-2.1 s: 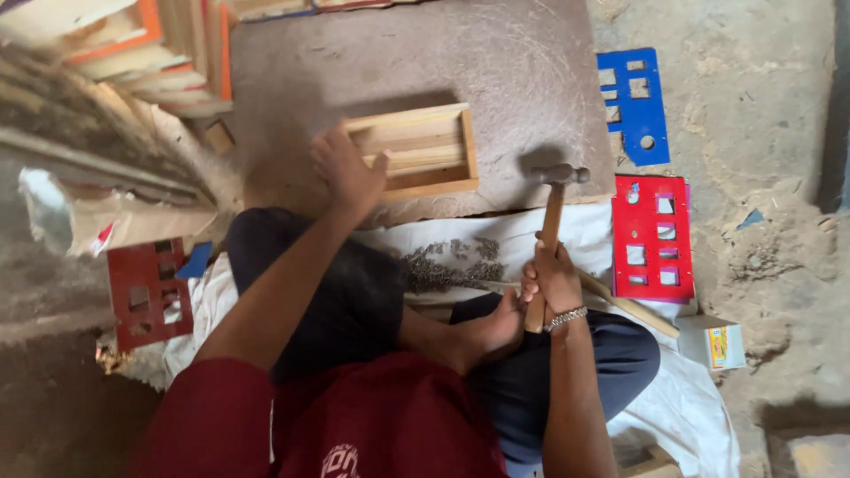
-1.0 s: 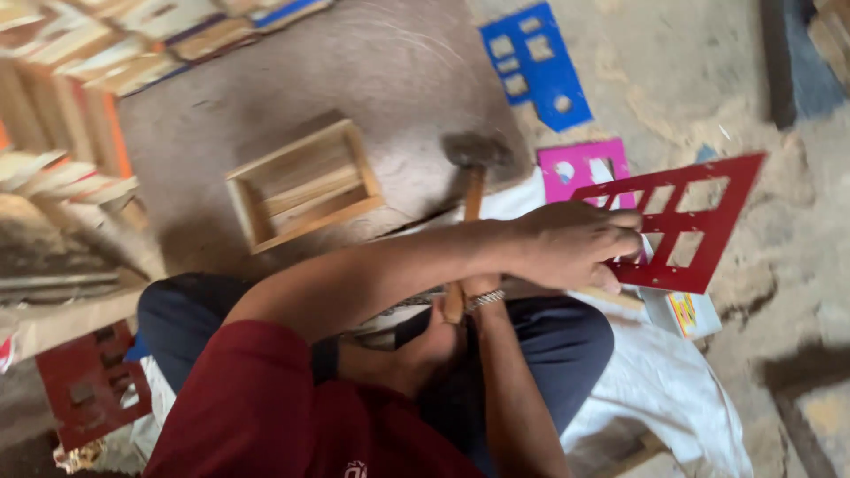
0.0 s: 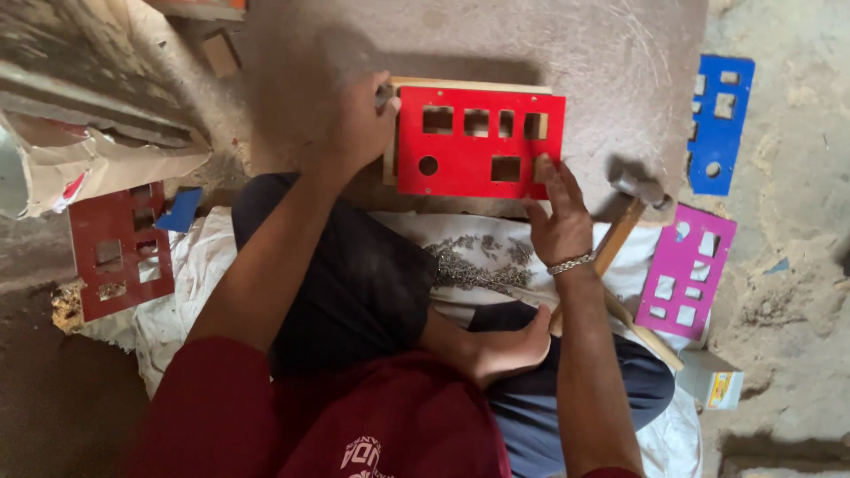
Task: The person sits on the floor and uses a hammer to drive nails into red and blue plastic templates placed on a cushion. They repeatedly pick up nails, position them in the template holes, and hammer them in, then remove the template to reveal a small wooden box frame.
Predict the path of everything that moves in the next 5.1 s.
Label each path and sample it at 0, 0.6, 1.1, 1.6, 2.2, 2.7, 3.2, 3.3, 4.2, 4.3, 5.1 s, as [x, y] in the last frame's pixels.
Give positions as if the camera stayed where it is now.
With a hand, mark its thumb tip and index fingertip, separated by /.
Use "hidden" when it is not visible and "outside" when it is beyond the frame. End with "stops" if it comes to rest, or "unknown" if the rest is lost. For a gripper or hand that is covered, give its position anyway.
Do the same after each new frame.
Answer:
red plastic template with cut-outs: [478, 143] [474, 122] [476, 126] [478, 130] [484, 141] stops
left hand: [395, 97]/[383, 69] [407, 68]/[412, 54] [409, 68]/[418, 63] [408, 73]/[416, 65] [410, 120]/[405, 128] [473, 281]/[479, 270] [481, 292]/[476, 288] [485, 294]/[480, 289] [540, 219]/[546, 201] [612, 239]/[619, 203] [532, 277]/[538, 275]
right hand: [525, 202]/[547, 161] [521, 192]/[529, 166] [522, 196]/[528, 172] [521, 200]/[530, 172] [543, 181]/[551, 163] [583, 276]/[630, 265] [595, 292]/[595, 278] [596, 294]/[596, 279] [593, 287]/[593, 273] [593, 287]/[593, 272] [606, 293]/[602, 277]

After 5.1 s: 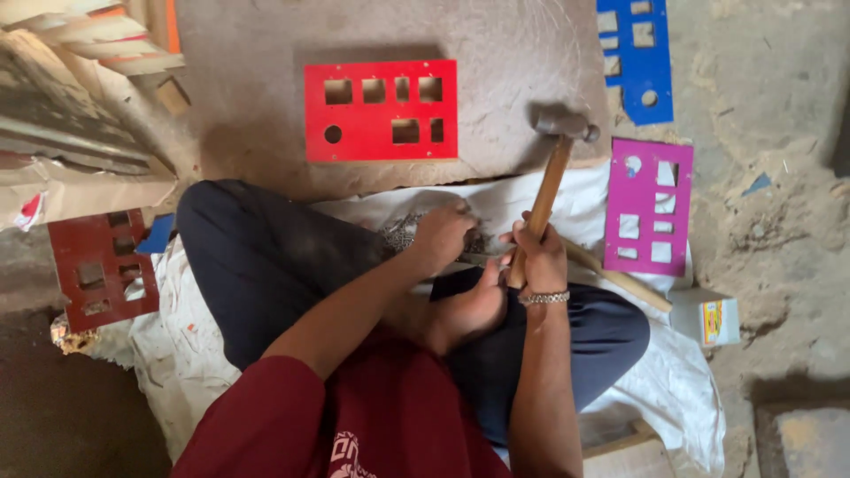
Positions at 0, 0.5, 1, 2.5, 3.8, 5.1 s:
ball-peen hammer with wooden handle: [546, 193] [548, 189] [555, 190] [489, 113] [616, 113] [543, 186]
small nail: hidden [458, 214] [428, 99] [428, 56] hidden hidden
left hand: [466, 228]/[473, 226] [461, 216]/[460, 213] [421, 95]/[428, 89] [430, 62]/[413, 20] [420, 64]/[407, 29] [436, 233]/[443, 212]
right hand: [520, 221]/[523, 211] [515, 218]/[520, 208] [523, 219]/[526, 211] [457, 157]/[471, 114] [474, 149]/[486, 114] [518, 210]/[550, 185]

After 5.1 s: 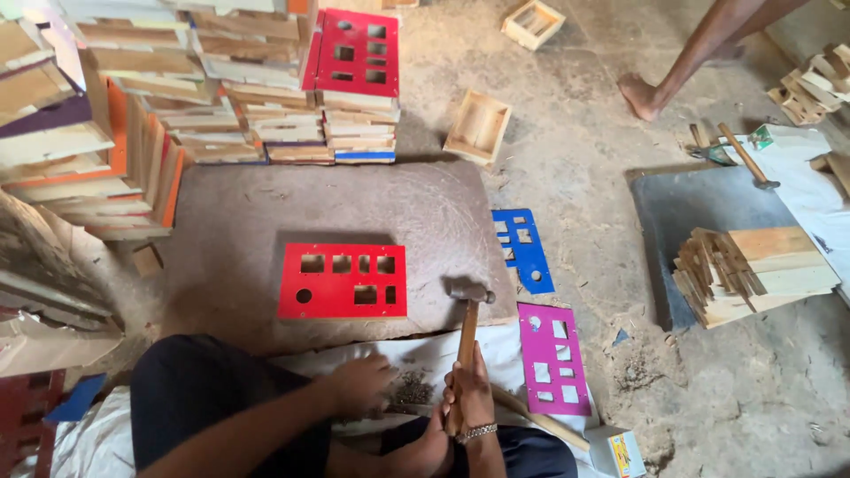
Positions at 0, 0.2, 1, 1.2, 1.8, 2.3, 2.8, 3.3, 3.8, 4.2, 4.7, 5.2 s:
ball-peen hammer with wooden handle: [467, 343] [467, 341] [473, 345] [472, 349] [470, 342] [393, 303] [345, 270] [337, 271] [340, 262] [346, 259] [344, 265] [370, 287]
left hand: [386, 393]/[392, 372] [366, 408]/[378, 394] [360, 362]/[358, 371] [333, 333]/[337, 337] [318, 252]/[321, 246] [316, 252]/[322, 247] [316, 252]/[303, 226] [317, 251]/[299, 225] [317, 251]/[298, 227] [312, 253]/[294, 229] [302, 254]/[293, 238] [301, 254]/[293, 239]
right hand: [458, 364]/[477, 341] [459, 366]/[477, 345] [463, 381]/[473, 355] [464, 375]/[472, 355] [461, 368]/[478, 342] [391, 354]/[406, 315] [348, 319]/[354, 284] [347, 316]/[349, 283] [346, 314]/[350, 280] [354, 309]/[358, 276] [351, 319]/[358, 287] [365, 338]/[376, 299]

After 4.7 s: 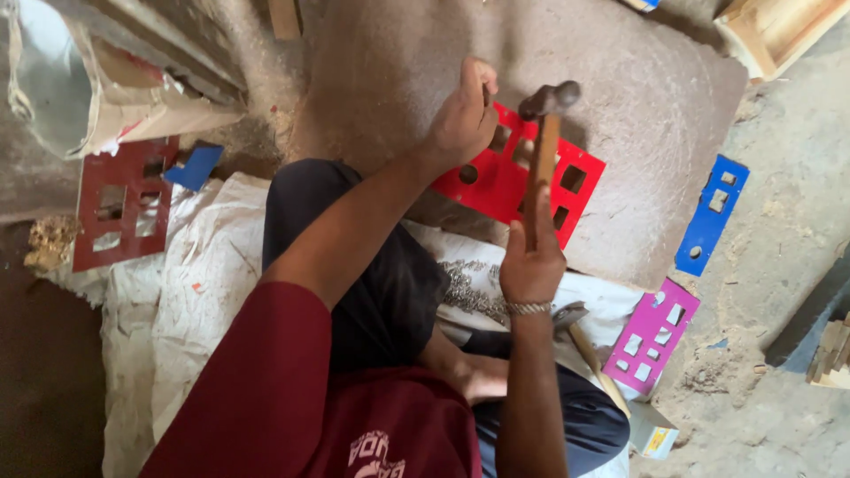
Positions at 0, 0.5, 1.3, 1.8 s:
wooden box frame: hidden hidden [557, 113] [577, 156]
red plastic template with cut-outs: [514, 173] [507, 163] [534, 157] [547, 186]
ball-peen hammer with wooden handle: [542, 162] [566, 214] [569, 320] [561, 312]
left hand: [484, 109]/[489, 84] [483, 109]/[490, 85] [500, 177]/[573, 147] [541, 196]/[547, 136]
right hand: [515, 231]/[545, 200] [525, 265]/[571, 237] [529, 350]/[569, 330] [519, 348]/[562, 324]

